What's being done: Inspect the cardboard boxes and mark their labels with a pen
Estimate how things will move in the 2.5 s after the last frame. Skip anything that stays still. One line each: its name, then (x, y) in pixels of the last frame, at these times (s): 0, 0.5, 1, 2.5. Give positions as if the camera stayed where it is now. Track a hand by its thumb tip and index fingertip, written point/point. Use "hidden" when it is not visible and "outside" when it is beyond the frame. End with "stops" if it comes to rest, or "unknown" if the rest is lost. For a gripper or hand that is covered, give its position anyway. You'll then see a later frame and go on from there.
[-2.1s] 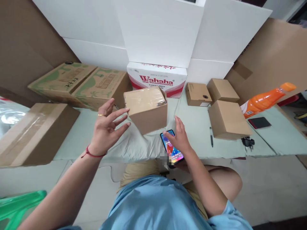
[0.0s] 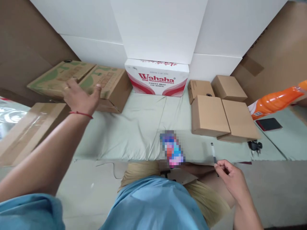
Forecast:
black pen: (214, 157) (196, 152) (206, 145) hidden
green-printed coconut carton: (105, 88) (100, 93) (112, 120) (139, 120)
left hand: (108, 87)/(83, 80) (115, 110)/(103, 100) (82, 145)/(78, 133) (132, 145)/(98, 117)
right hand: (215, 164)/(217, 170) (198, 159)/(201, 165) (212, 152)/(211, 151) (167, 125)/(167, 122)

